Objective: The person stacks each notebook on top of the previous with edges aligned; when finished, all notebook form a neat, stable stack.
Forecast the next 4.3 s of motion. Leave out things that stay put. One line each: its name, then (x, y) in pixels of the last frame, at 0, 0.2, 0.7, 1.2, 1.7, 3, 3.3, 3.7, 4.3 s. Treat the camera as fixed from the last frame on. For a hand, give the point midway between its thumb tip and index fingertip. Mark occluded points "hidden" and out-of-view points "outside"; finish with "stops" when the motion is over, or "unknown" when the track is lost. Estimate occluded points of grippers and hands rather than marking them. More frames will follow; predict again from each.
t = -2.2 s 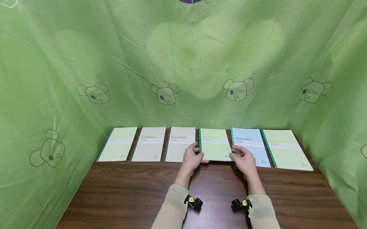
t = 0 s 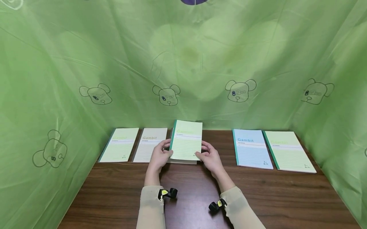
left hand: (171, 146) (169, 146) (166, 149) (166, 151) (167, 152) (181, 143) (197, 143) (218, 147) (237, 153)
right hand: (197, 148) (196, 148) (193, 150) (194, 151) (196, 151) (216, 146) (232, 145) (256, 147) (274, 154)

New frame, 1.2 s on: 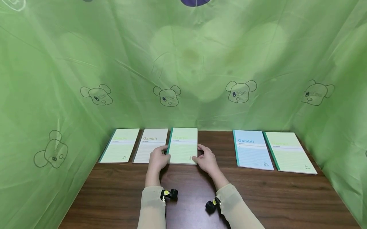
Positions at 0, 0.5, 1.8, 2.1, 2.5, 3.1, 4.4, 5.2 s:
left hand: (166, 151) (167, 152) (182, 143) (197, 144) (219, 148) (238, 154) (235, 155) (232, 153)
right hand: (195, 152) (197, 152) (216, 146) (232, 145) (257, 147) (274, 155) (268, 158) (264, 156)

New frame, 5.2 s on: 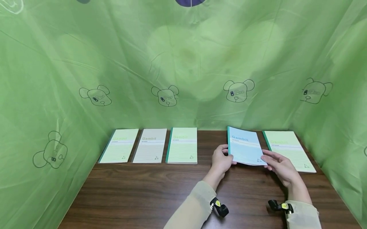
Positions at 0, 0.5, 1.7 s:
light blue notebook: (246, 146) (240, 141) (199, 135)
left hand: (230, 152) (225, 148) (184, 143)
right hand: (262, 155) (255, 151) (213, 145)

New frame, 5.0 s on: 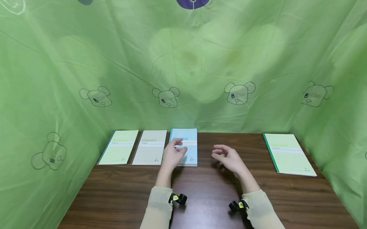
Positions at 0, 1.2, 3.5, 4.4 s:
light green notebook: (288, 154) (288, 154) (272, 152) hidden
left hand: (183, 144) (258, 148) (256, 158) unknown
right hand: (213, 151) (304, 154) (289, 162) unknown

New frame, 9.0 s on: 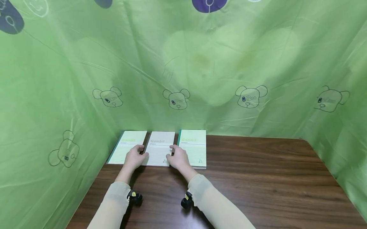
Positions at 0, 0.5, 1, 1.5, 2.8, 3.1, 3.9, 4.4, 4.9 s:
beige notebook: (158, 148) (158, 148) (156, 147) (156, 146) (181, 140) (187, 141) (192, 144) stops
left hand: (143, 150) (143, 150) (140, 150) (141, 149) (165, 144) (172, 145) (177, 149) stops
right hand: (168, 151) (168, 153) (167, 153) (167, 153) (193, 151) (200, 151) (205, 153) (204, 156) (203, 157)

